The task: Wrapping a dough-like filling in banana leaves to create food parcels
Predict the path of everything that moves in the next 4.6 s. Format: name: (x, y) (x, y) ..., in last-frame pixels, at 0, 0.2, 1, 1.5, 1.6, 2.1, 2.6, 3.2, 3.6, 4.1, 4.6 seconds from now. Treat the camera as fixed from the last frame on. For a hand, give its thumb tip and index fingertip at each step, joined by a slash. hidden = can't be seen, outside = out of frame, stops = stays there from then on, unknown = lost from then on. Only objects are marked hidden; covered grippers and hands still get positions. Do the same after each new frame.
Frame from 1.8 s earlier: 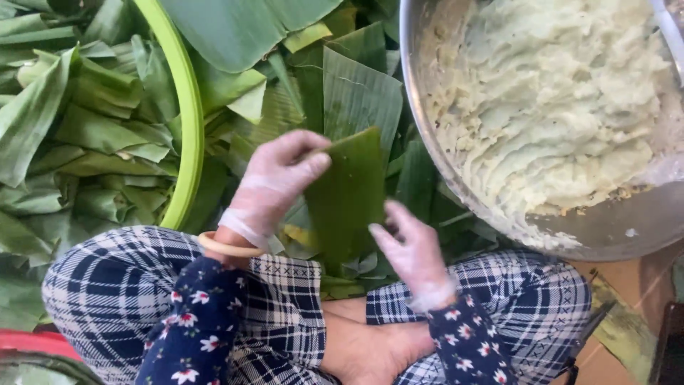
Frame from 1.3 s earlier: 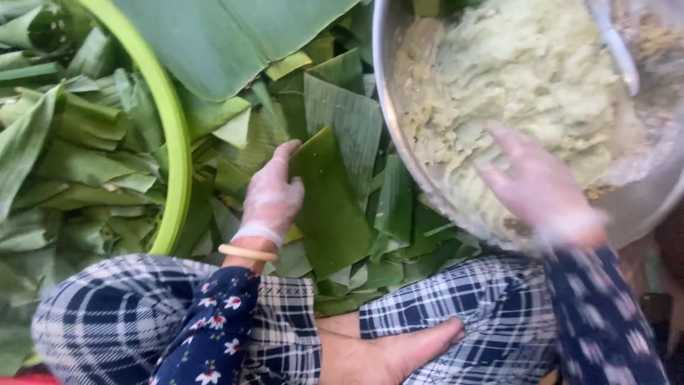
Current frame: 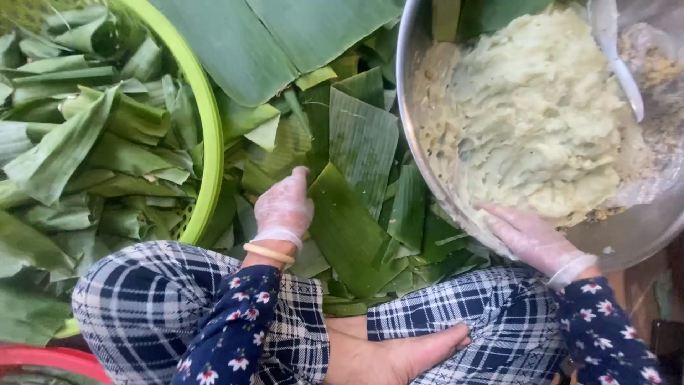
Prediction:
rectangular banana leaf wrapper: (351, 230) (344, 211) (355, 199) stops
small lump of pale dough: hidden (489, 223) (352, 204) (349, 202) (355, 200) (360, 203) (380, 211) (353, 229) (370, 216) (344, 191) (346, 196)
left hand: (297, 200)/(304, 174) (302, 169)/(320, 145) (337, 190)/(341, 187) (331, 198)/(337, 189) (341, 202)/(342, 178) (351, 212)/(357, 192) (371, 213)/(366, 204) (344, 221)/(341, 220) (363, 212)/(358, 207) (335, 196)/(338, 191) (338, 196)/(335, 191)
right hand: (488, 222)/(479, 207) (482, 227)/(485, 213) (359, 198)/(360, 191) (362, 197)/(359, 190) (374, 204)/(369, 190) (372, 207)/(367, 197) (627, 217)/(606, 213) (664, 156)/(668, 158) outside/(683, 133) (343, 196)/(338, 194) (362, 225)/(353, 195)

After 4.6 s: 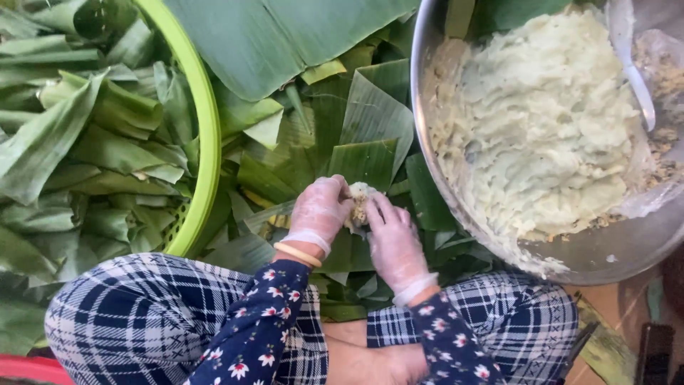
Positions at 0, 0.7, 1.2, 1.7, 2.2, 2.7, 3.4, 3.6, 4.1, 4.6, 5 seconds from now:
small lump of pale dough: (358, 204) (379, 200) (372, 210) (399, 216) hidden hidden (381, 214) (381, 214) (362, 217) (362, 222) (365, 209)
left hand: (350, 204)/(347, 198) (330, 200)/(333, 179) (368, 184)/(367, 149) (397, 199)/(393, 164) (422, 217)/(422, 174) (422, 211)/(423, 171) (347, 224)/(345, 190) (349, 213)/(347, 187) (340, 202)/(341, 191) (360, 212)/(356, 203) (362, 211)/(357, 209)
right hand: (373, 235)/(366, 203) (303, 175)/(319, 136) (389, 215)/(392, 202) (499, 251)/(506, 213) outside outside (618, 240)/(642, 237) (632, 236)/(642, 243) (442, 254)/(434, 243) (380, 219)/(378, 207) (373, 235)/(373, 207)

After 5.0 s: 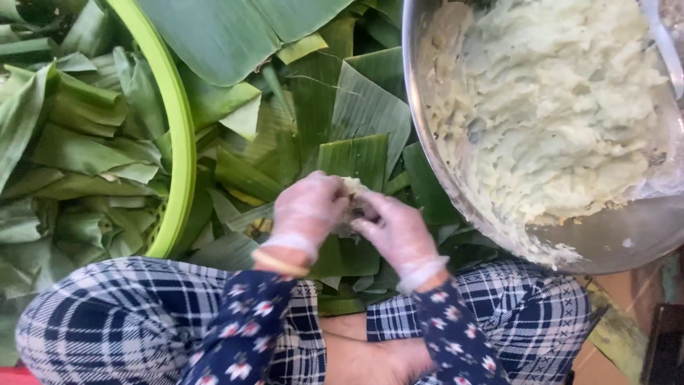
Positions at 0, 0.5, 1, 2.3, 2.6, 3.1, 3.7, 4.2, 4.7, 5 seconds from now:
rectangular banana leaf wrapper: (351, 203) (351, 203) (336, 200) (342, 191) (342, 187) (335, 204) (337, 207) (331, 207) (325, 206) (312, 215)
small lump of pale dough: (349, 201) (342, 198) (335, 196) (335, 196) (335, 196) (335, 196) hidden hidden hidden hidden
left hand: (346, 204)/(341, 201) (287, 209)/(285, 183) (301, 258)/(300, 255) (312, 222)/(301, 210) (353, 219)/(352, 219) (309, 183)/(308, 175) (303, 212)/(308, 208) (266, 227)/(255, 199) (291, 239)/(284, 208) (291, 247)/(284, 222)
right hand: (357, 230)/(358, 199) (290, 183)/(311, 137) (385, 201)/(392, 155) (357, 217)/(370, 219) (361, 208)/(372, 200) (353, 188)/(358, 180) (313, 188)/(316, 146) (306, 191)/(318, 149) (310, 158)/(320, 118) (306, 169)/(320, 122)

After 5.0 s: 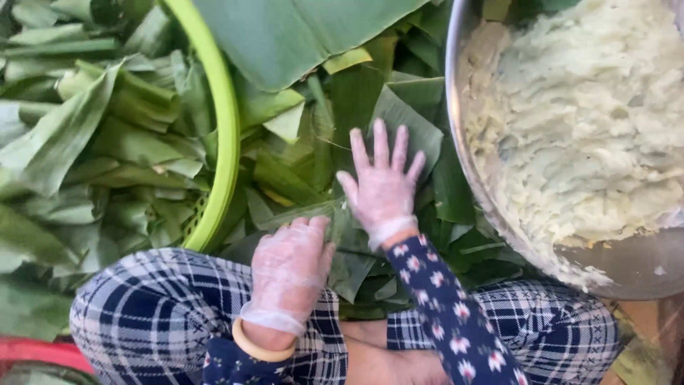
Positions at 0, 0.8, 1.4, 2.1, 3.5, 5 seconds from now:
left hand: (326, 249)/(321, 225) (341, 248)/(331, 235) (346, 257)/(335, 236) (349, 259)/(340, 233) (354, 265)/(346, 233) (354, 261)/(347, 239)
right hand: (340, 175)/(356, 131) (328, 206)/(337, 167) (329, 203)/(336, 171) stops

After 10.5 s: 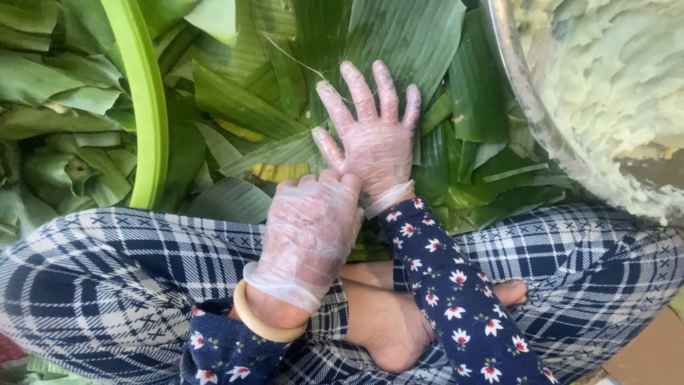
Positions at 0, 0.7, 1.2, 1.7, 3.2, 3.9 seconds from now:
left hand: (354, 206)/(345, 193) (354, 205)/(346, 193) (354, 205)/(344, 194) (355, 210)/(345, 195) (354, 210)/(346, 183) (332, 158)/(318, 151)
right hand: (317, 133)/(323, 84) (318, 131)/(322, 84) (317, 131)/(323, 83) (316, 129)/(322, 79) (317, 131)/(318, 80) (453, 127)/(445, 95)

